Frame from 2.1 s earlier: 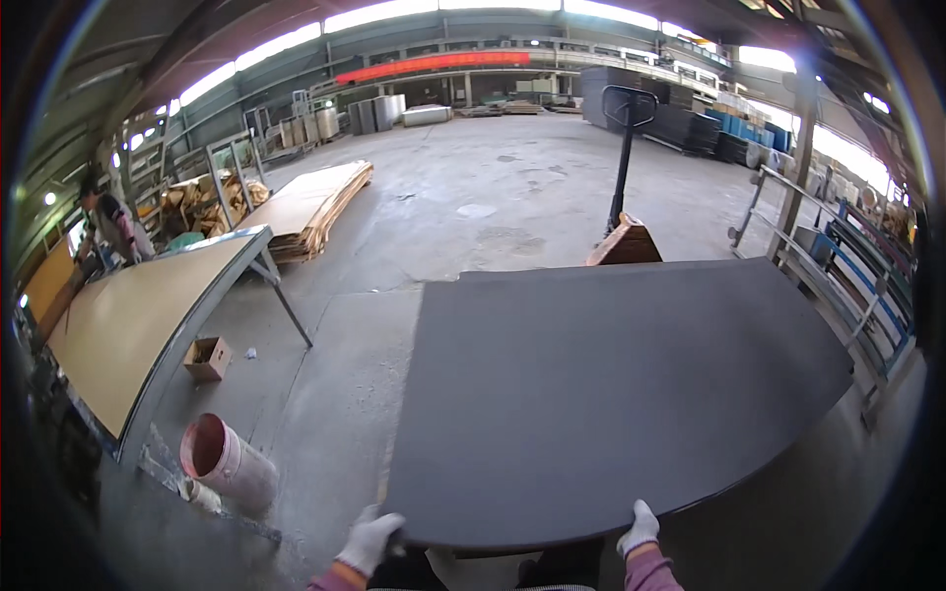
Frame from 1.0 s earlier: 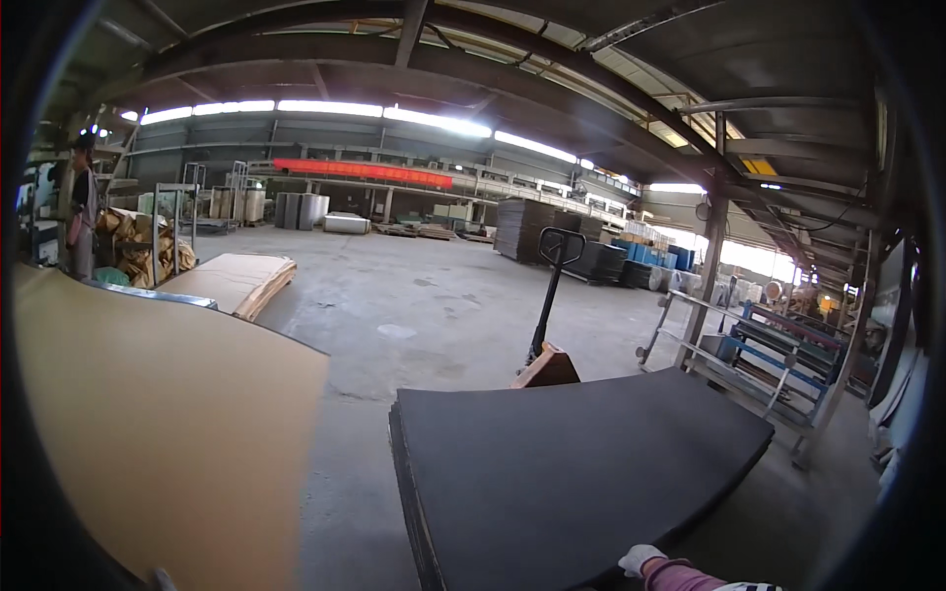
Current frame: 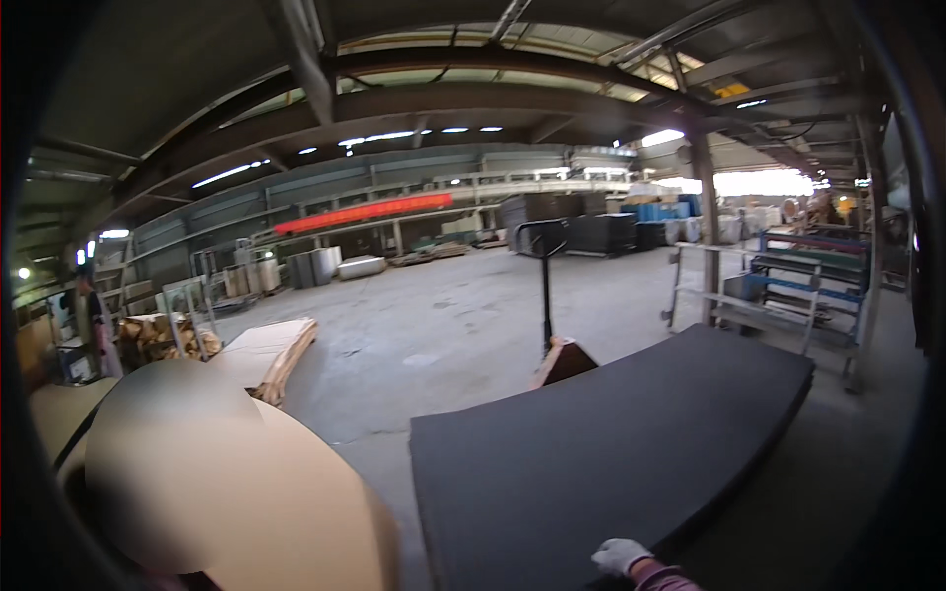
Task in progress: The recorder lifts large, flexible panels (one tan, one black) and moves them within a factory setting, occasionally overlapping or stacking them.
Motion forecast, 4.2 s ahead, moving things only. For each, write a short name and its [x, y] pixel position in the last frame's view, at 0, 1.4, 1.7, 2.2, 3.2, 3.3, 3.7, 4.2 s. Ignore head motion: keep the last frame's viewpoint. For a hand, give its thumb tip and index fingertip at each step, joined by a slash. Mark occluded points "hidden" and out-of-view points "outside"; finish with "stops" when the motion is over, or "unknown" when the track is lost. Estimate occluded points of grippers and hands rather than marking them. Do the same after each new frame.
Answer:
flexible tan and black panel: [236, 480] [574, 493] [570, 470] [549, 474] stops
flexible tan and black panel: hidden [126, 445] [126, 445] [126, 445] [205, 509] [213, 497] [203, 489] [251, 335]
left hand: [124, 470]/[139, 469] outside [430, 589]/outside outside outside outside outside [410, 414]/[417, 404]
right hand: [596, 559]/[599, 556] [663, 572]/[659, 584] [622, 555]/[622, 561] [631, 553]/[632, 559] [651, 567]/[658, 570] [648, 572]/[656, 566] [597, 558]/[605, 566] [631, 544]/[631, 537]

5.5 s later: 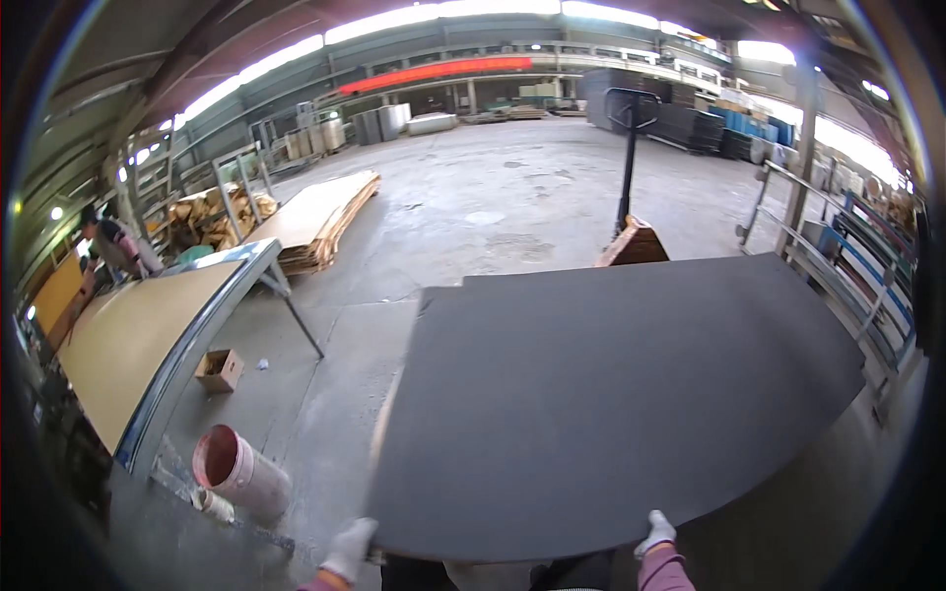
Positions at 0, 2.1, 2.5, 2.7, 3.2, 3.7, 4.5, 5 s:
flexible tan and black panel: [606, 406] [617, 365] [617, 365] [617, 365] hidden hidden hidden hidden
flexible tan and black panel: [140, 337] [212, 407] [282, 284] [596, 189] [701, 349] [590, 407] [632, 361] [632, 361]
flexible tan and black panel: hidden [170, 330] [170, 330] [170, 330] [170, 330] [170, 330] [170, 330] [173, 375]
left hand: [370, 523]/[372, 526] [207, 506]/[211, 502] [304, 294]/[313, 286] [636, 501]/[654, 480] [301, 489]/[281, 469] [264, 502]/[269, 502] [432, 480]/[415, 482] [196, 448]/[205, 445]
right hand: [660, 511]/[654, 520] [636, 508]/[638, 505] [638, 481]/[638, 480] [743, 490]/[733, 449] [669, 536]/[658, 548] [681, 528]/[669, 543] [643, 491]/[646, 489] [677, 484]/[676, 499]

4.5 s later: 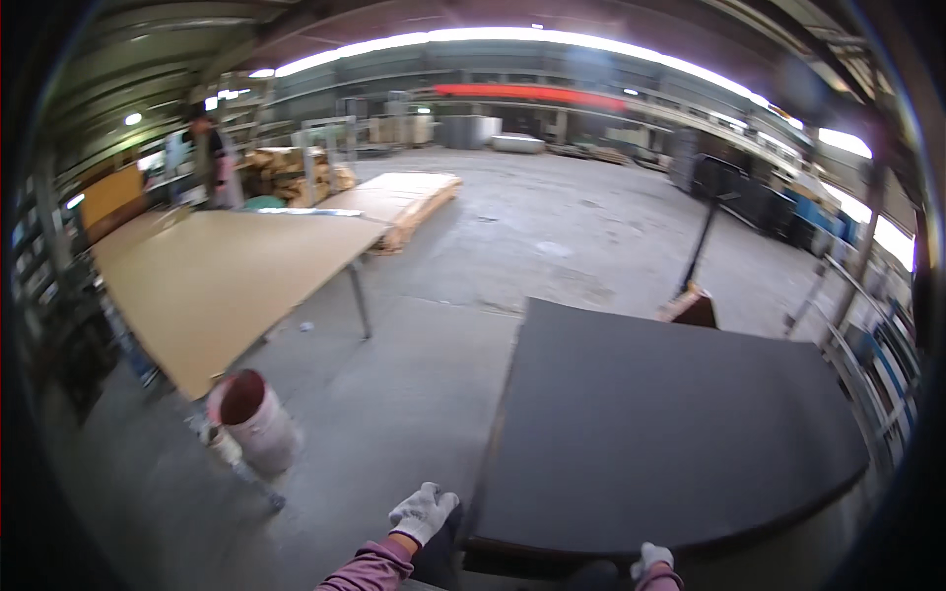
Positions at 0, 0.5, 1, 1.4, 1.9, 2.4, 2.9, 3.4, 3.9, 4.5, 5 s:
flexible tan and black panel: [222, 281] [215, 315] [273, 367] [275, 335] [536, 180] [787, 391] [609, 438] [647, 434] [663, 421] stops
flexible tan and black panel: hidden hidden hidden hidden hidden hidden [212, 272] [212, 272] [212, 272] [225, 313] [284, 329]
left hand: [454, 496]/[434, 493] [208, 392]/[218, 392] [300, 523]/[299, 526] [188, 444]/[193, 439] [672, 473]/[689, 435] [348, 459]/[351, 440] [295, 480]/[284, 472] [454, 487]/[451, 492] [386, 488]/[378, 491] [235, 425]/[236, 423] [273, 509]/[269, 509]
right hand: [642, 553]/[645, 553] [680, 553]/[674, 567] [667, 569]/[667, 579] [643, 547]/[643, 559] [744, 517]/[745, 486] [674, 582]/[657, 587] outside [644, 537]/[637, 538] [661, 543]/[659, 547] [658, 552]/[663, 561] [646, 572]/[645, 586]

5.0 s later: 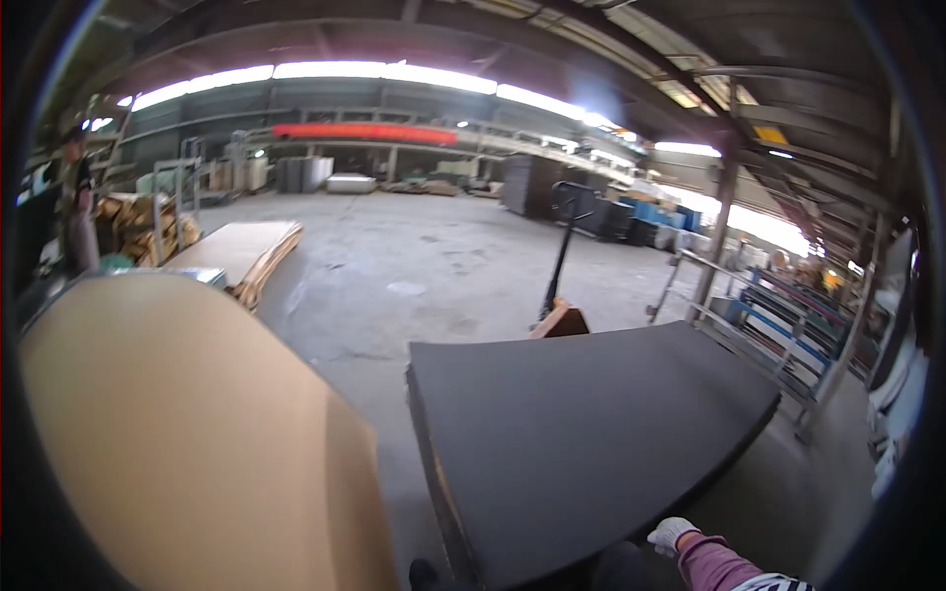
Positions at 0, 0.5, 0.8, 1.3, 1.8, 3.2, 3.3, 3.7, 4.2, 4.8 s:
flexible tan and black panel: [192, 428] [302, 445] [614, 258] [687, 399] [615, 453] [585, 427] stops
flexible tan and black panel: hidden hidden hidden hidden [162, 407] [162, 407] [162, 407] [196, 451] [230, 485] [643, 306]
left hand: outside [95, 473]/[90, 452] [692, 467]/[694, 449] [320, 589]/[279, 561] outside [409, 588]/[410, 590] outside/[301, 587] outside unknown
right hand: [652, 540]/[657, 550] [617, 517]/[616, 521] [729, 474]/[712, 459] [665, 547]/[650, 559] [670, 554]/[659, 573] [648, 529]/[650, 535] [664, 530]/[665, 535] [659, 523]/[662, 526] [641, 527]/[642, 532] [730, 465]/[713, 454]

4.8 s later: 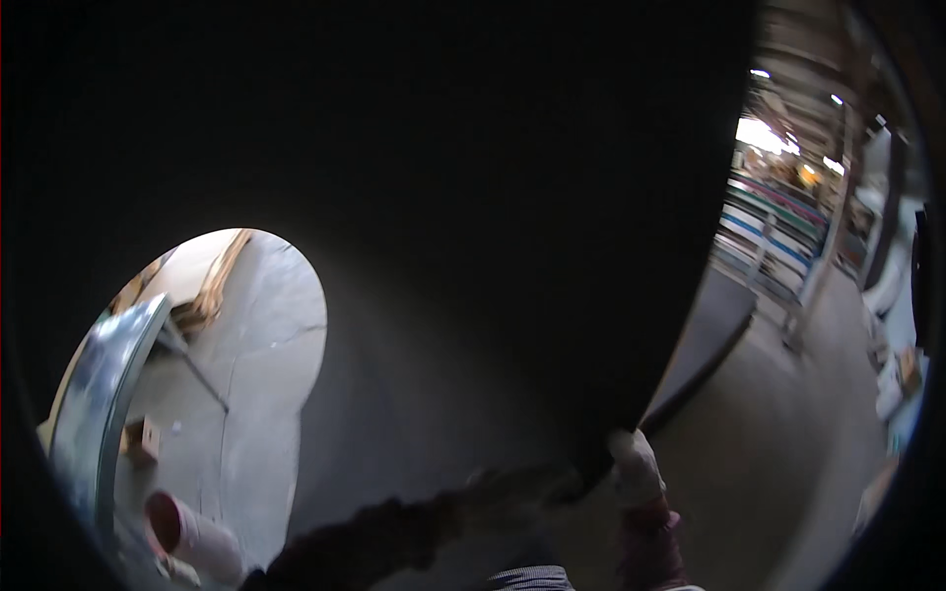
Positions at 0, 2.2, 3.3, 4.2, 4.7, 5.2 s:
flexible tan and black panel: [458, 236] [471, 384] [471, 384] [471, 384] hidden hidden
flexible tan and black panel: hidden [107, 425] [179, 467] [536, 268] [516, 386] [483, 387]
left hand: [535, 486]/[540, 442] [189, 582]/[197, 573] outside/[200, 589] [374, 494]/[367, 464] unknown
right hand: [609, 425]/[596, 406] [602, 498]/[608, 500] [556, 492]/[565, 501] [606, 449]/[604, 445] [593, 506]/[597, 526] [589, 468]/[594, 479]

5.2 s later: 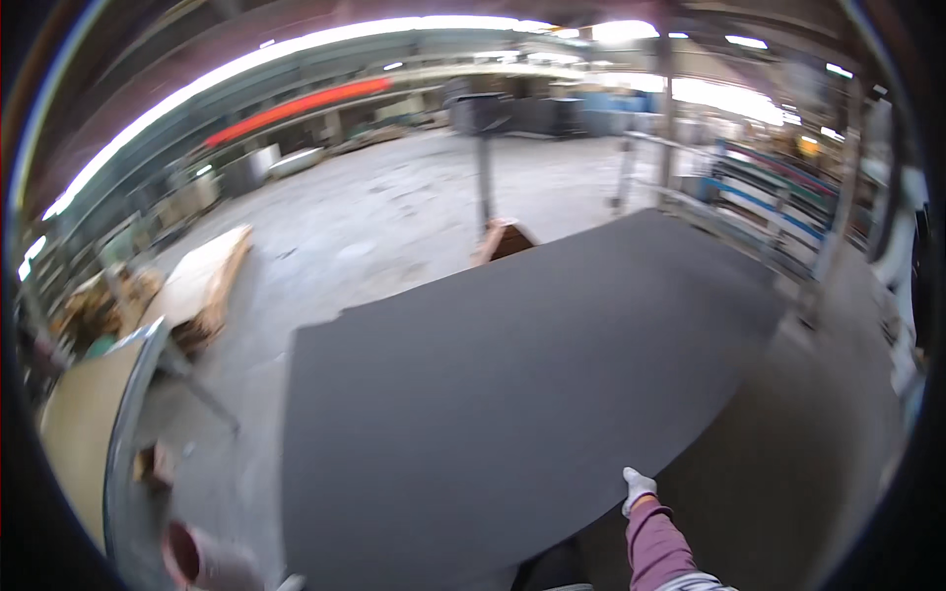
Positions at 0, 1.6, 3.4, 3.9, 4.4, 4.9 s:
flexible tan and black panel: [517, 392] [514, 356] hidden hidden hidden hidden
flexible tan and black panel: [86, 421] [155, 473] [588, 339] [523, 390] [535, 363] [495, 382]
flexible tan and black panel: hidden hidden [101, 401] [101, 401] [101, 401] [107, 474]
left hand: [297, 577]/[306, 571] outside [257, 580]/[240, 581] outside [433, 540]/[432, 548] outside
right hand: [629, 468]/[633, 478] [615, 503]/[618, 503] [624, 509]/[620, 519] [654, 490]/[656, 498] [590, 465]/[587, 466] [624, 463]/[625, 474]

